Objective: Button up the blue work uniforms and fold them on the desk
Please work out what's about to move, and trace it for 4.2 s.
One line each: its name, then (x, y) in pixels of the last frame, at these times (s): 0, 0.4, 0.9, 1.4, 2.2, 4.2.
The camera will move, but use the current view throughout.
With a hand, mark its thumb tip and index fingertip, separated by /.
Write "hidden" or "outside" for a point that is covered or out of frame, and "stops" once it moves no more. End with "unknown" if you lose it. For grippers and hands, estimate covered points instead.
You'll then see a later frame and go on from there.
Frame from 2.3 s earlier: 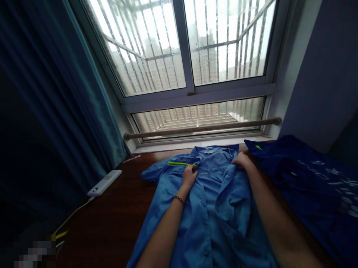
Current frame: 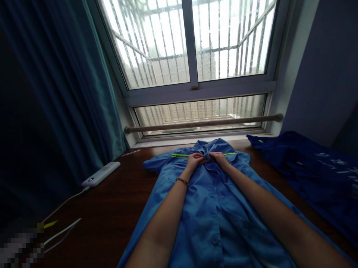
left hand: (206, 157)/(203, 157) (206, 161)/(203, 160) (207, 159)/(205, 159) (203, 161)/(199, 156) (205, 161)/(200, 157) (208, 167)/(205, 165)
right hand: (210, 153)/(207, 158) (208, 158)/(205, 158) (207, 159)/(207, 159) (204, 161)/(206, 157) (204, 157)/(208, 160) unknown

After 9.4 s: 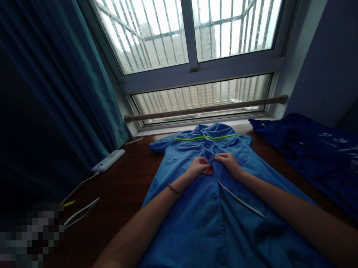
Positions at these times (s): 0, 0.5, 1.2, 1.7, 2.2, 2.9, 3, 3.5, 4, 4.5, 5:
light blue work shirt with neon stripe: (213, 171) (213, 171) (212, 171) (211, 171) (211, 170) (211, 171) (211, 171) (210, 165) (211, 163) (210, 167) (211, 168)
left hand: (214, 166)/(210, 165) (211, 166)/(208, 163) (212, 161)/(207, 162) (208, 163)/(204, 159) (210, 163)/(204, 158) (212, 164)/(206, 158) (212, 163)/(206, 158) (209, 155)/(206, 151) (212, 171)/(210, 165) (213, 181)/(208, 178) (213, 179)/(209, 175)
right hand: (215, 159)/(212, 162) (215, 160)/(214, 165) (212, 165)/(212, 164) (210, 167)/(211, 163) (209, 160)/(213, 165) (210, 159)/(215, 165) (210, 158)/(215, 164) (216, 171)/(216, 168) (218, 172)/(221, 166) (220, 176)/(219, 172) (220, 172)/(219, 174)

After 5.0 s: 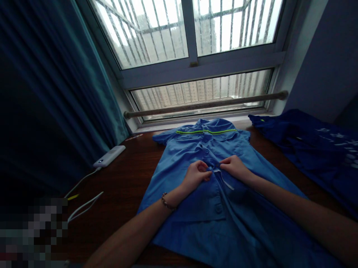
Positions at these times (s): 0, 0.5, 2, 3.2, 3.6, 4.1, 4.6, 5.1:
light blue work shirt with neon stripe: (211, 162) (211, 163) (210, 164) (210, 164) (210, 164) (210, 162) (207, 156) (208, 157)
left hand: (213, 173)/(209, 169) (214, 176)/(210, 172) (212, 176)/(204, 167) (212, 171)/(204, 166) (209, 177)/(204, 166) (209, 171)/(202, 163) (205, 156)/(202, 151) (205, 164)/(202, 157)
right hand: (220, 166)/(219, 168) (214, 170)/(213, 175) (209, 170)/(213, 172) (211, 173)/(212, 170) (208, 173)/(212, 172) (211, 163)/(214, 171) (211, 181)/(209, 176) (216, 186)/(214, 184)

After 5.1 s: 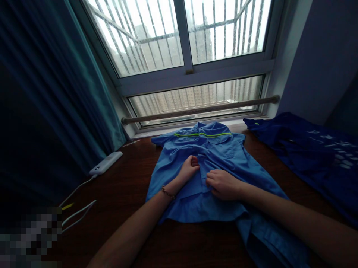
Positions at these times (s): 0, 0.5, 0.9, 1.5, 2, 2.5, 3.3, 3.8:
left hand: (201, 168)/(198, 161) (215, 181)/(215, 180) (214, 180)/(210, 179) (209, 181)/(207, 178) (209, 181)/(208, 178) (208, 176)/(209, 173) (214, 174)/(211, 177) (209, 176)/(205, 172)
right hand: (212, 190)/(210, 188) (216, 162)/(214, 168) (214, 166)/(213, 172) (216, 175)/(215, 183) (213, 177)/(210, 180) (212, 174)/(210, 176) (212, 177)/(211, 178) (209, 176)/(212, 177)

